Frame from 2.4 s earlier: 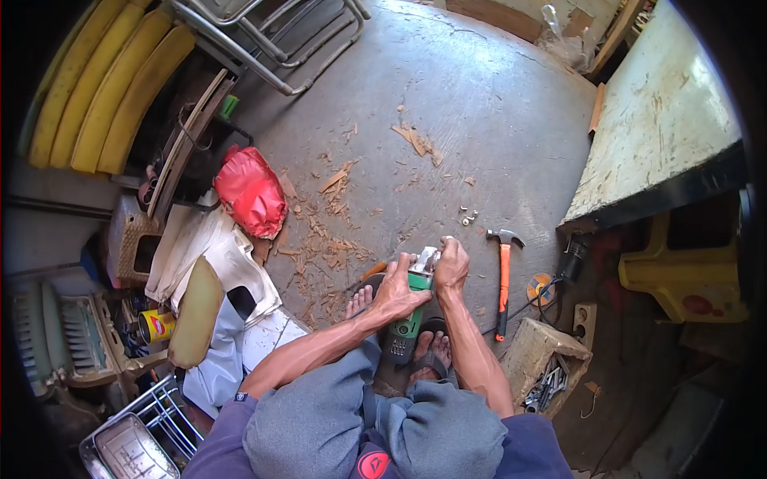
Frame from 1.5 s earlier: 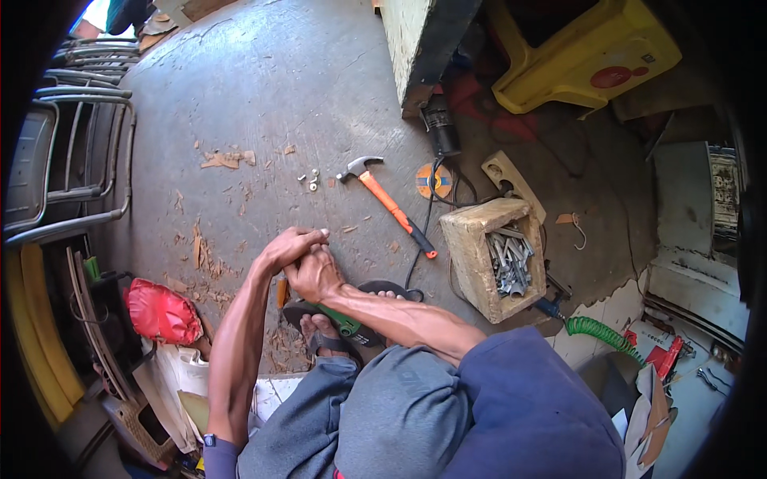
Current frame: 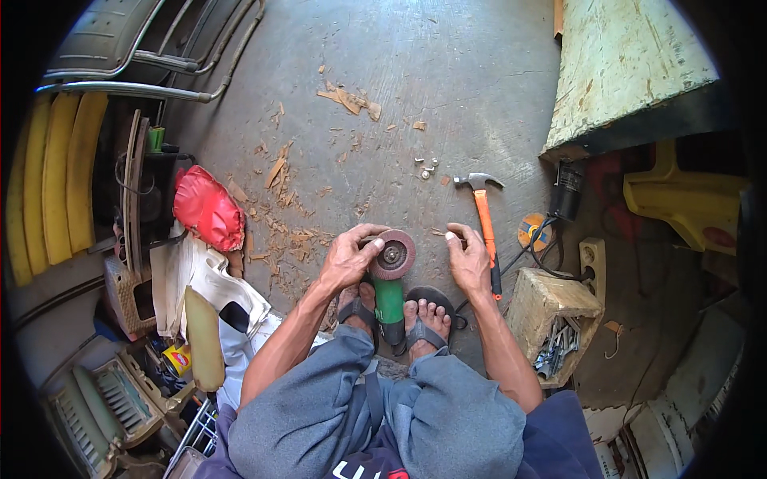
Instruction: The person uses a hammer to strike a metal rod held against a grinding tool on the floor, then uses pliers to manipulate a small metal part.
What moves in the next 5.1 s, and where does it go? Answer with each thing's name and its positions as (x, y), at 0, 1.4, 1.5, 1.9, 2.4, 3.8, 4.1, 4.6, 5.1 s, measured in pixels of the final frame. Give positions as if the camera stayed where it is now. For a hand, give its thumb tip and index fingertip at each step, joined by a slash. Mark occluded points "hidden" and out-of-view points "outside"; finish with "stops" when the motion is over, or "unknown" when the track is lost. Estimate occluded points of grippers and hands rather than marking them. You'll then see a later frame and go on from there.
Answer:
left hand: (384, 241)/(385, 232) (336, 242)/(341, 240) (333, 264)/(332, 269) (355, 283)/(355, 285) (231, 299)/(236, 307) unknown
right hand: (451, 235)/(452, 227) (461, 263)/(463, 254) (451, 282)/(452, 274) (399, 311)/(413, 286) (447, 396)/(440, 395) unknown

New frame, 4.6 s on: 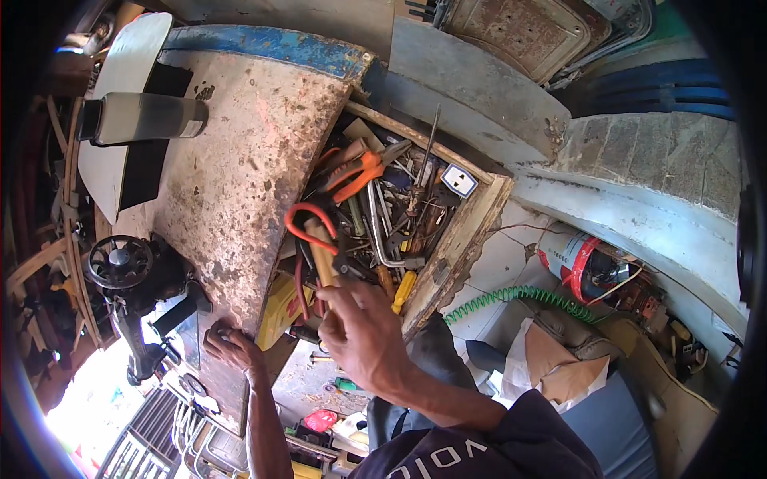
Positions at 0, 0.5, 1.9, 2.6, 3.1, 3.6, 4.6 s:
orange-handled scissors: (316, 234) (398, 289) stops
small wooden-handled hammer: (321, 254) (334, 207) (334, 207) (365, 175) (393, 261) (379, 274) (379, 274)
small wooden-handled hammer: hidden (280, 268) (280, 268) (353, 198) (364, 267) (371, 304) (371, 304)
red-handled pincers: (302, 287) (302, 287) (334, 261) (368, 255) hidden hidden hidden
flat steel bar tool: (328, 274) (328, 274) (328, 274) (347, 198) (404, 229) stops
orange and silver staple gun: hidden hidden hidden hidden (343, 162) (335, 155) (296, 262)
right hand: (330, 317)/(328, 288) (405, 229)/(404, 212) (367, 278)/(339, 234) (378, 195)/(398, 146) (344, 283)/(339, 268) (336, 164)/(345, 165) (361, 257)/(374, 243)

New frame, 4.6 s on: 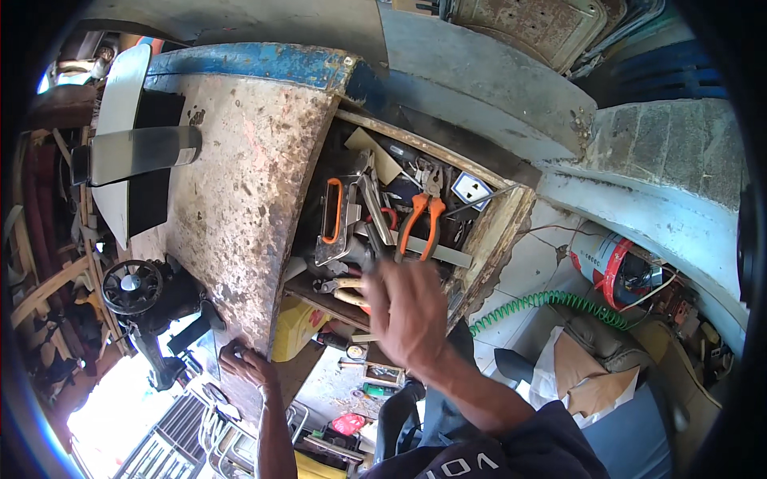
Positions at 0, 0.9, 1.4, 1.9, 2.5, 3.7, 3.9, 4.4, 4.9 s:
orange-handled pliers: (423, 213) (423, 213) (417, 225) (412, 235) (392, 233) stops
flat steel bar tool: (434, 251) (434, 251) (434, 251) (416, 259) (390, 270) (362, 250) stops
white square electrical socket: (471, 190) (471, 190) (471, 190) (471, 190) (471, 190) (459, 189) (465, 222) (460, 223) hidden
right hand: (363, 284)/(377, 268) (336, 300)/(327, 264) (359, 202)/(380, 166) (323, 255)/(337, 222) (419, 279)/(415, 266) (440, 225)/(449, 186) (426, 253)/(437, 217) (333, 288)/(338, 255) (427, 263)/(424, 237)

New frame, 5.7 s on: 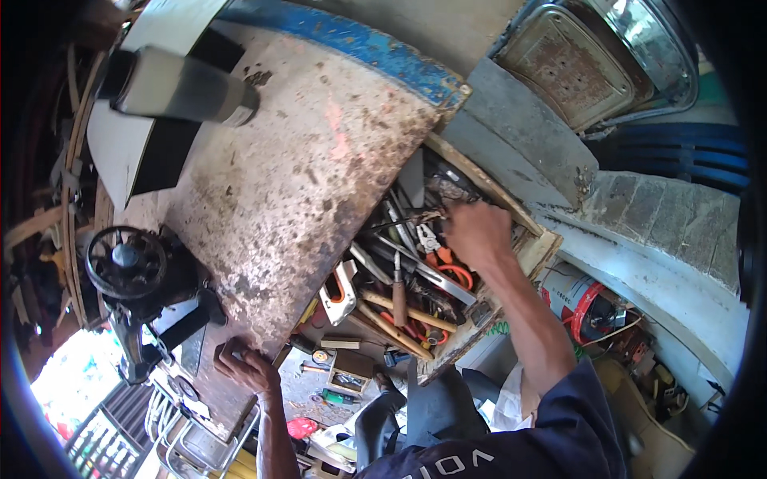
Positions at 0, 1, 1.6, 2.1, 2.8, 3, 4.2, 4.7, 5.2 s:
green angle grinder with sanding disc: (334, 398) (334, 398) (334, 398) (334, 398) (335, 396) (334, 398) (325, 404) stops
left hand: (243, 349)/(233, 342) (335, 477)/(338, 473) (320, 453)/(332, 450) (311, 397)/(317, 392) (315, 387)/(328, 383) (315, 387)/(325, 383) (304, 405)/(310, 408) (309, 405)/(313, 409) (308, 397)/(313, 403)
right hand: (454, 224)/(461, 217) outside outside/(326, 474) (322, 394)/(321, 386) (316, 392)/(315, 386) (316, 394)/(315, 389) (315, 393)/(316, 390) (315, 393)/(316, 390) (313, 368)/(308, 362)

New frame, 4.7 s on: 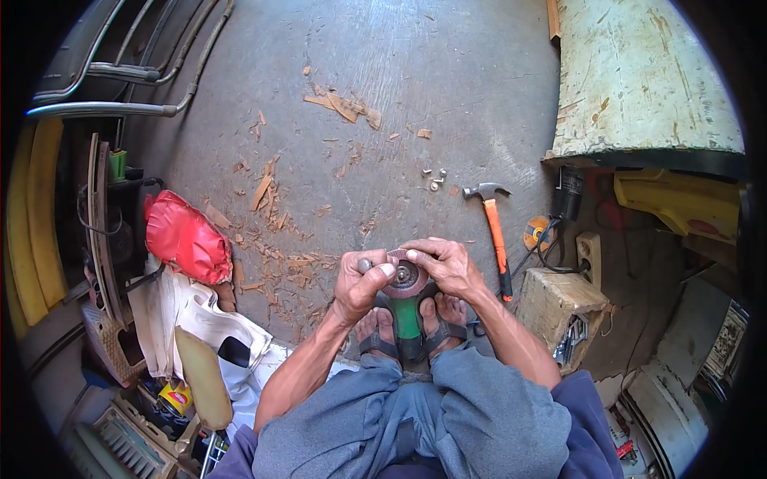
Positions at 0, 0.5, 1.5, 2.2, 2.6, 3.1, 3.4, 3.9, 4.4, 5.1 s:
orange-handled claw hammer: (496, 235) (494, 218) (491, 192) (417, 224) stops
metal rod: (364, 265) (398, 252) (391, 250) (389, 250) (375, 254) (356, 300) (336, 289) (369, 270) (380, 263) (350, 283)
left hand: (388, 266)/(369, 284) (417, 245)/(398, 271) (414, 244)/(398, 267) (411, 243)/(393, 268) (398, 243)/(394, 268) (374, 274)/(377, 304) (359, 266)/(356, 300) (395, 252)/(392, 280) (399, 244)/(398, 273) (371, 262)/(364, 293)
right hand: (410, 253)/(404, 249) (484, 218)/(497, 202) (491, 230)/(488, 196) (403, 243)/(405, 253) (395, 239)/(399, 250) (360, 255)/(390, 254) (360, 255)/(389, 254) (366, 259)/(387, 251) (376, 236)/(387, 254) (372, 270)/(386, 259)

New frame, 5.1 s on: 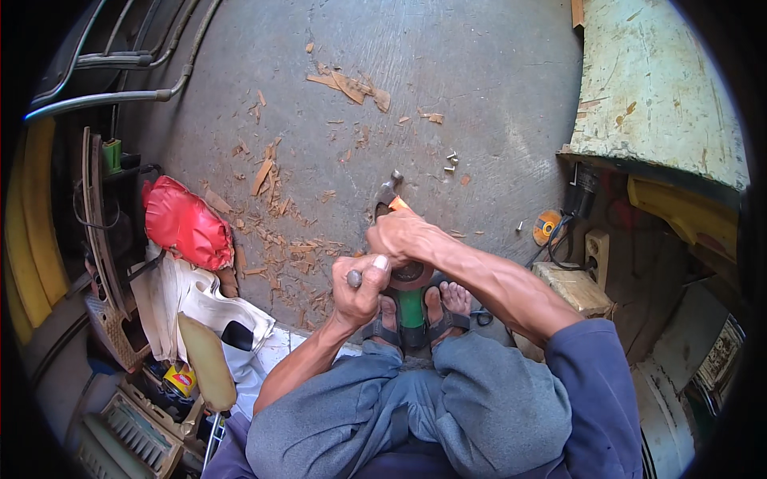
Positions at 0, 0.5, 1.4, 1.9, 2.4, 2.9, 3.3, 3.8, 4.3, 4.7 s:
orange-handled claw hammer: (400, 206) (400, 206) (400, 206) (417, 217) (482, 292) (501, 284) (464, 285) (490, 197) (491, 222) (491, 222)
metal rod: (355, 278) (334, 288) (376, 270) (388, 266) (406, 257) (411, 251) (411, 256) hidden hidden hidden
left hand: (377, 258)/(369, 288) (367, 272)/(363, 292) (399, 250)/(396, 273) (412, 245)/(406, 271) (426, 241)/(422, 261) (430, 245)/(422, 254) (427, 237)/(423, 255) (397, 216)/(393, 247) (399, 226)/(402, 248) (402, 223)/(407, 239)
right hand: (377, 259)/(391, 246) (370, 262)/(387, 253) (374, 255)/(374, 248) (422, 224)/(431, 209) (500, 310)/(492, 257) (480, 309)/(485, 280) (495, 306)/(507, 300) (497, 218)/(503, 209) (421, 257)/(416, 237) (417, 253)/(413, 235)

